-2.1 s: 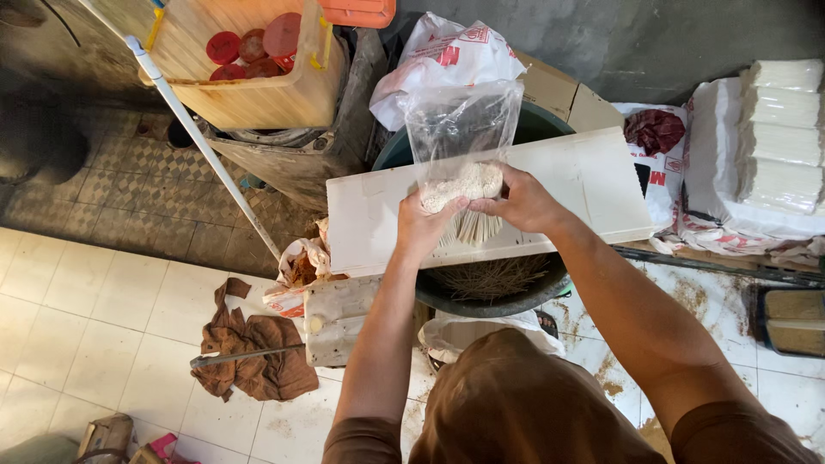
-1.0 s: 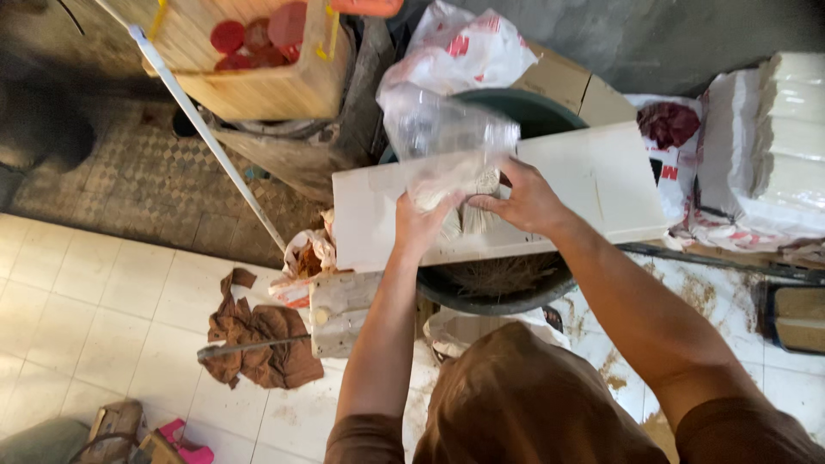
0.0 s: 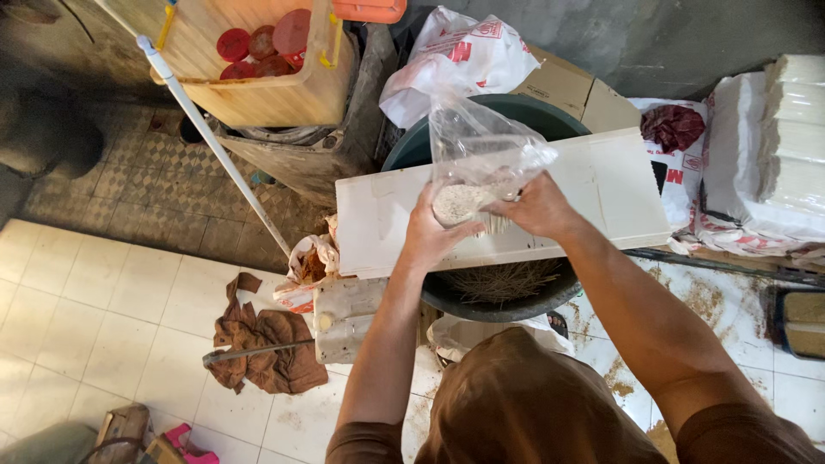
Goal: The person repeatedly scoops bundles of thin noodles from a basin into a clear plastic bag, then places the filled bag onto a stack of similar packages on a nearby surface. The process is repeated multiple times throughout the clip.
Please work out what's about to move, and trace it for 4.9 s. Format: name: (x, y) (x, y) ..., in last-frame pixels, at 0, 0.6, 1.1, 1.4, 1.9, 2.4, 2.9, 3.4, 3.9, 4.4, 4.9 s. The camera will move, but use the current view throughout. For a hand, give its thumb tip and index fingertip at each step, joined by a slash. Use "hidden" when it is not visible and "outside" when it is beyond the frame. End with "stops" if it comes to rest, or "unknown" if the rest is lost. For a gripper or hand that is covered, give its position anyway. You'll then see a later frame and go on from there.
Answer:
left hand: (478, 222)/(451, 181) (470, 207)/(450, 174) (467, 205)/(451, 176) (472, 207)/(448, 174) (472, 204)/(456, 172) (465, 208)/(450, 181) (472, 211)/(454, 179) (464, 206)/(456, 189) (474, 202)/(461, 178) stops
right hand: (480, 211)/(485, 184) (475, 214)/(481, 178) (483, 212)/(489, 175) (473, 210)/(481, 192) (477, 203)/(486, 175) (470, 205)/(475, 182) (484, 210)/(486, 178) (476, 202)/(481, 169) (479, 199)/(485, 161) (481, 201)/(485, 176) (482, 203)/(489, 178)

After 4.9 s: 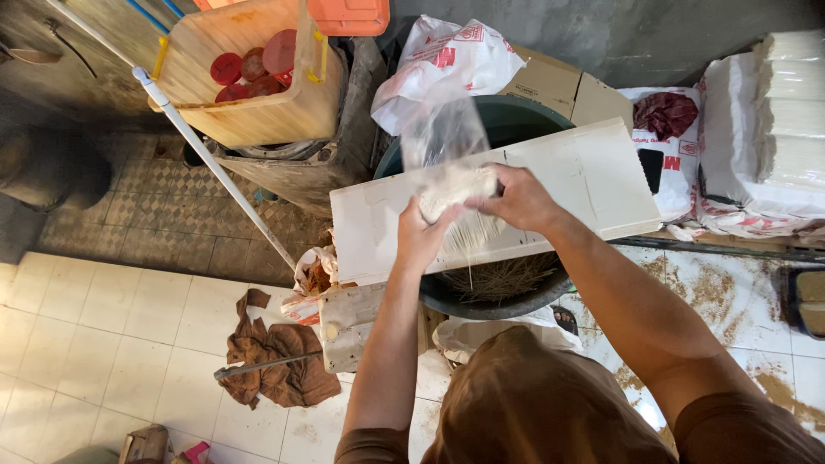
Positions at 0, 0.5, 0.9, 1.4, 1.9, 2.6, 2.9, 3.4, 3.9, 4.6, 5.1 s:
clear plastic bag of thin noodles: (459, 193) (454, 191) (461, 194) (441, 203) (480, 253) (462, 203) (465, 201) (476, 200) (476, 211) (577, 340) (707, 429)
left hand: (459, 205)/(442, 186) (459, 206)/(451, 191) (464, 212)/(443, 185) (451, 219)/(443, 202) (463, 237)/(463, 225) (457, 249)/(468, 254) (426, 212)/(445, 238) (491, 229)/(472, 195) (482, 239)/(458, 211) (594, 285)/(581, 298) outside
right hand: (468, 205)/(474, 179) (467, 207)/(469, 174) (469, 206)/(473, 188) (460, 211)/(460, 181) (486, 205)/(475, 208) (479, 246)/(478, 246) (468, 205)/(474, 229) (512, 181)/(503, 202) (476, 238)/(476, 207) (609, 368)/(603, 334) outside/(799, 412)

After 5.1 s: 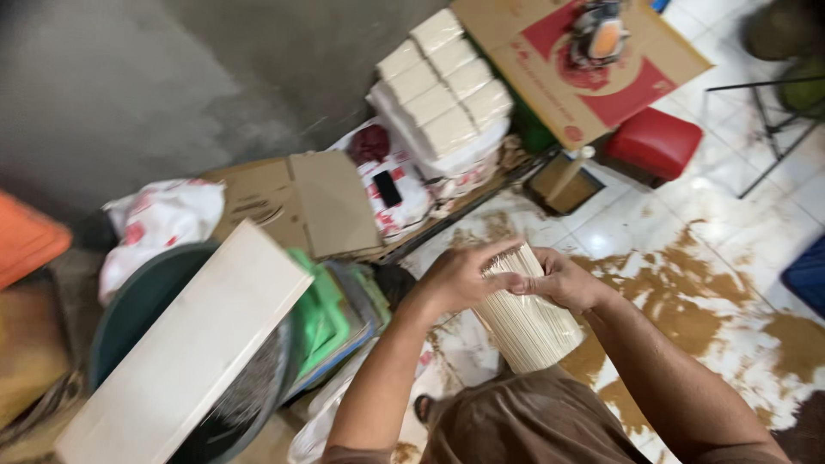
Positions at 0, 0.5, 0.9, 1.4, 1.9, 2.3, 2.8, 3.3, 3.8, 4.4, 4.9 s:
clear plastic bag of thin noodles: (526, 313) (499, 243) (491, 178) (434, 146) (412, 115) (416, 114) (409, 114) stops
left hand: (518, 281)/(514, 239) (478, 166)/(471, 169) (466, 134)/(461, 143) (417, 105)/(400, 123) (399, 82)/(379, 97) (393, 86)/(382, 97) (434, 122)/(409, 116) (429, 119)/(408, 114) (419, 115)/(399, 108) (459, 275)/(427, 272) (516, 365)/(494, 342)
right hand: (515, 286)/(499, 265) (494, 164)/(483, 167) (497, 106)/(492, 110) (439, 93)/(435, 96) (408, 82)/(404, 65) (402, 86)/(399, 65) (451, 160)/(442, 141) (450, 160)/(446, 141) (436, 128)/(425, 105) (458, 245)/(438, 220) (512, 337)/(499, 297)

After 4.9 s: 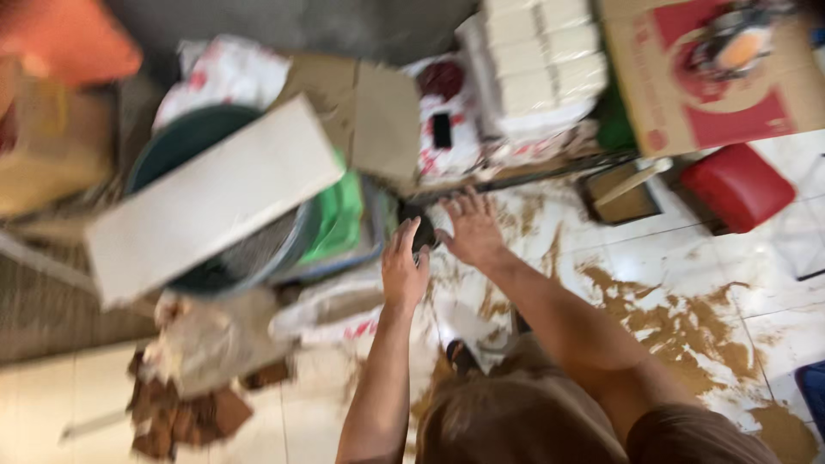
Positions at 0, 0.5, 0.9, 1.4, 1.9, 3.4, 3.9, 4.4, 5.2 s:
left hand: (425, 249)/(416, 218) (399, 312)/(381, 292) (528, 273)/(534, 231) (721, 289)/(760, 230) (596, 256)/(598, 201) (342, 327)/(329, 306) (335, 325)/(327, 303) (335, 328)/(324, 305) (289, 352)/(279, 341)
right hand: (437, 233)/(445, 196) (428, 288)/(432, 257) (526, 252)/(543, 221) (738, 243)/(728, 243) (589, 210)/(587, 217) (357, 299)/(364, 296) (368, 290)/(377, 285) (365, 281)/(372, 270) (316, 330)/(325, 304)

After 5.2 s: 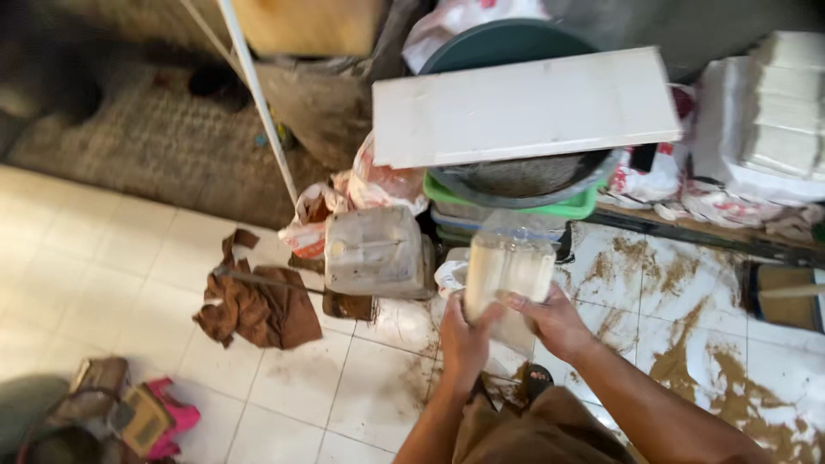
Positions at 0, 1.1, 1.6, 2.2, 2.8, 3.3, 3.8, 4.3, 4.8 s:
clear plastic bag of thin noodles: (508, 277) (530, 113) (516, 91) (529, 87) (531, 64) (521, 62) (530, 68) (521, 77) (526, 59)
left hand: (496, 306)/(478, 295) (543, 115)/(517, 99) (529, 91)/(516, 90) (545, 100)/(520, 69) (533, 35)/(530, 24) (529, 64)/(510, 51) (509, 56)/(514, 41) (528, 82)/(510, 57) (528, 70)/(510, 49)
right hand: (512, 297)/(510, 279) (542, 144)/(541, 120) (529, 89)/(524, 90) (524, 113)/(521, 93) (523, 84)/(526, 62) (522, 81)/(525, 57) (523, 87)/(525, 66) (518, 94)/(521, 78) (528, 66)/(527, 47)

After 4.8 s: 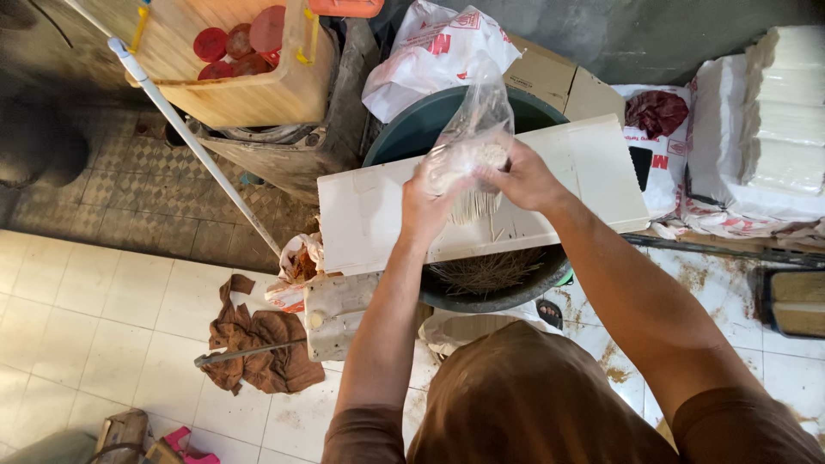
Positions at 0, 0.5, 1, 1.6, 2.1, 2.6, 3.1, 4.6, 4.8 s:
clear plastic bag of thin noodles: (469, 165) (468, 173) (462, 178) (467, 171) (464, 176) (466, 174) (493, 183) (492, 244) (473, 192)
left hand: (472, 180)/(450, 152) (465, 190)/(448, 162) (469, 195)/(452, 176) (464, 199)/(449, 185) (471, 194)/(452, 176) (474, 198)/(459, 183) (484, 183)/(477, 163) (472, 244)/(462, 216) (457, 210)/(454, 187)
right hand: (471, 176)/(471, 146) (465, 194)/(473, 158) (467, 198)/(467, 165) (470, 194)/(476, 162) (468, 202)/(473, 160) (476, 201)/(482, 169) (488, 195)/(484, 167) (477, 262)/(461, 219) (476, 218)/(474, 180)

